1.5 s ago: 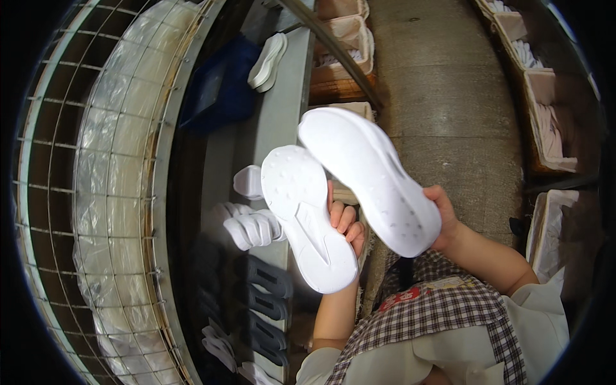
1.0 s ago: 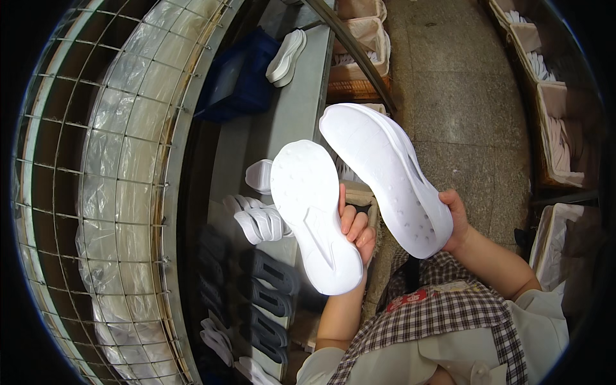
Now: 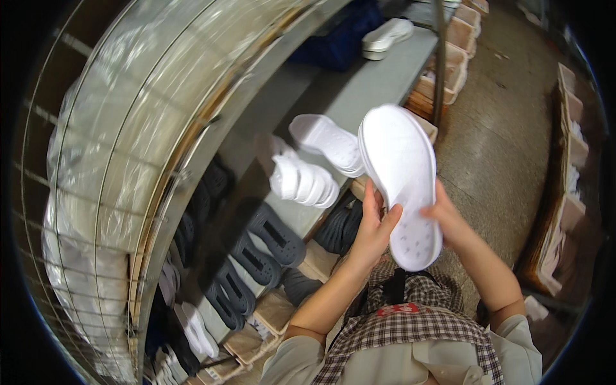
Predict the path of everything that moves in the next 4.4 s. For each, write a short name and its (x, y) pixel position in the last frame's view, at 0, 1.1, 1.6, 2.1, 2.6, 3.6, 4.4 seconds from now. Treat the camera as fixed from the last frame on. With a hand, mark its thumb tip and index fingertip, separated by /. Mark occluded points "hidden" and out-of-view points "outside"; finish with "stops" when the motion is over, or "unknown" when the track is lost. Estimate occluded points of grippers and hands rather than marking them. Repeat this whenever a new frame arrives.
white shoe soles: (402, 183) (330, 135) stops
stack of dark gray soles: (210, 188) (213, 182) (198, 195) (198, 201) (293, 307) (286, 326) (318, 351)
left hand: (400, 207)/(373, 177) (210, 194)/(210, 193) (200, 215)/(200, 214) (198, 229)/(204, 225) (285, 358)/(292, 335) (289, 323)/(304, 307) (317, 349)/(337, 347)
right hand: (421, 209)/(421, 170) (333, 157)/(327, 145) (367, 268)/(365, 264) (370, 291)/(368, 279) (312, 368)/(331, 317) (305, 364)/(315, 358) outside/(343, 365)

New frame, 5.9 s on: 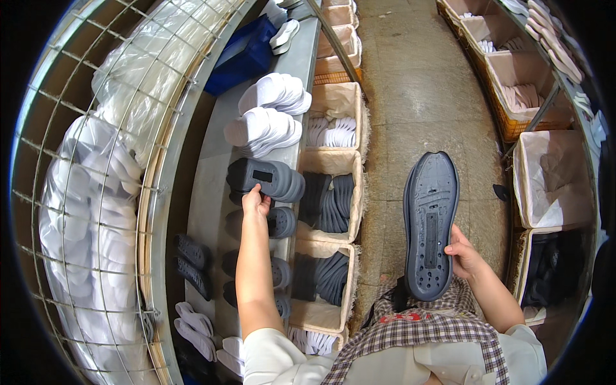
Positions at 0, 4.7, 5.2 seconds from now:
stack of dark gray soles: (430, 226) (257, 214) (257, 214)
left hand: (257, 182)/(258, 181) (223, 290)/(216, 286) (202, 296)/(208, 296)

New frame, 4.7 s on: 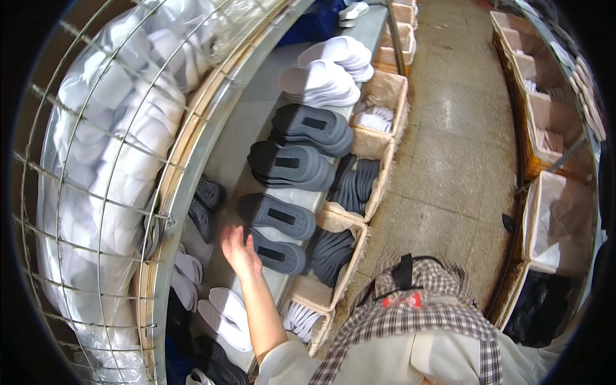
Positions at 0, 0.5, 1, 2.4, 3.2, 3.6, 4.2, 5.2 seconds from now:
stack of dark gray soles: (205, 206) (212, 201) (216, 198) (406, 323) (324, 347) (327, 351) (335, 372) (334, 358)
left hand: (236, 230)/(226, 225) (201, 238)/(206, 241) (191, 223)/(194, 220) (386, 335)/(380, 303) (307, 324)/(322, 310) (295, 311)/(317, 299) (319, 345)/(336, 329) (340, 340)/(343, 324)

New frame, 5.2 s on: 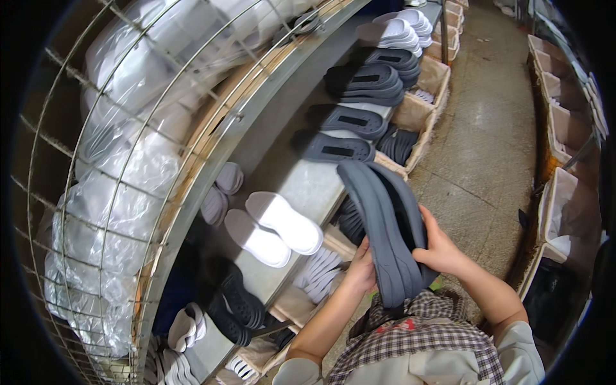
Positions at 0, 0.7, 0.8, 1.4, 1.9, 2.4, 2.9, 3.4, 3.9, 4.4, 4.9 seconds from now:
stack of dark gray soles: (387, 231) (324, 143) (331, 140) (323, 141) stops
stack of white soles: (221, 193) (221, 193) (221, 193) (221, 193) (221, 193) (222, 184) (341, 261) (345, 314) (290, 326) (269, 329) (275, 339)
left hand: (381, 240)/(383, 229) (317, 150)/(321, 147) (323, 146)/(328, 144) (202, 224)/(206, 226) (205, 201)/(212, 203) (212, 186)/(216, 180) (341, 318)/(321, 279) (328, 309)/(330, 289) (288, 318)/(297, 294) (276, 321)/(292, 299) (284, 325)/(303, 305)
right hand: (413, 254)/(422, 206) (362, 99)/(355, 89) (357, 105)/(352, 95) (417, 182)/(410, 179) (397, 295)/(392, 291) (396, 294)/(392, 290) (373, 290)/(370, 252) (375, 330)/(388, 293) (313, 352)/(330, 313) (296, 362)/(307, 325) (297, 368)/(311, 332)

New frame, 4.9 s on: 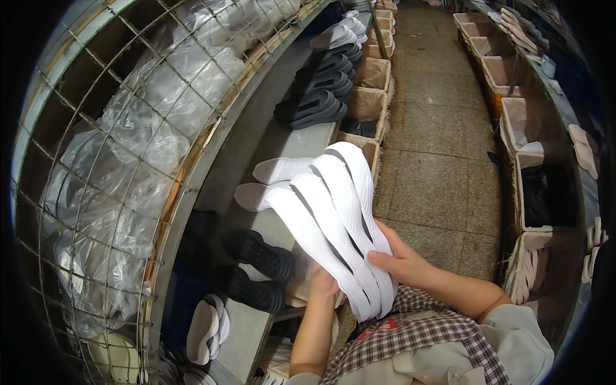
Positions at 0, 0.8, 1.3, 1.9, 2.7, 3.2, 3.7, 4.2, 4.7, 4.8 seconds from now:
stack of white soles: (335, 229) (344, 221) (351, 231) (347, 250) (358, 254) (333, 255) (322, 260) (322, 257) (305, 274) (304, 276)
left hand: (331, 247)/(341, 227) (340, 251)/(326, 228) (328, 245)/(329, 227) (324, 248)/(344, 237) (341, 246)/(361, 241) (330, 250)/(339, 238) (328, 253)/(342, 240) (321, 246)/(337, 229) (314, 264)/(335, 240) (310, 267)/(330, 241)
right hand: (371, 254)/(363, 221) (384, 264)/(375, 224) (380, 260)/(372, 220) (391, 241)/(372, 236) (388, 243)/(373, 241) (377, 262)/(360, 232) (374, 284)/(359, 242) (370, 291)/(360, 248) (383, 262)/(362, 240) (393, 259)/(361, 243)

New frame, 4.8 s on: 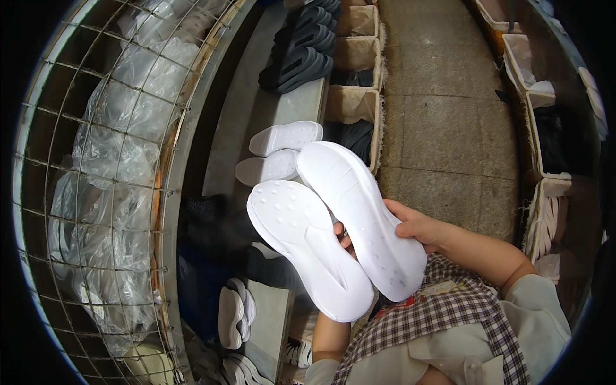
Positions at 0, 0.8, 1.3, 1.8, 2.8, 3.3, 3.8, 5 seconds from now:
stack of white soles: (310, 250) (282, 292) (277, 258) (343, 198) (428, 243) (490, 214) (540, 262) (501, 47)
pair of white soles: (363, 218) (288, 127) (283, 135) (283, 135) (283, 135) (283, 135) (283, 135) hidden
left hand: (313, 242)/(331, 211) (282, 291)/(290, 275) (274, 259)/(285, 239) (306, 224)/(313, 197) (424, 246)/(438, 203) (484, 202)/(489, 190) (540, 255)/(545, 252) (496, 38)/(503, 39)
right hand: (397, 230)/(365, 209) (284, 115)/(286, 123) (270, 162)/(261, 155) (362, 198)/(337, 196) (422, 216)/(405, 222) (478, 255)/(498, 219) (518, 311)/(546, 276) (545, 62)/(543, 62)

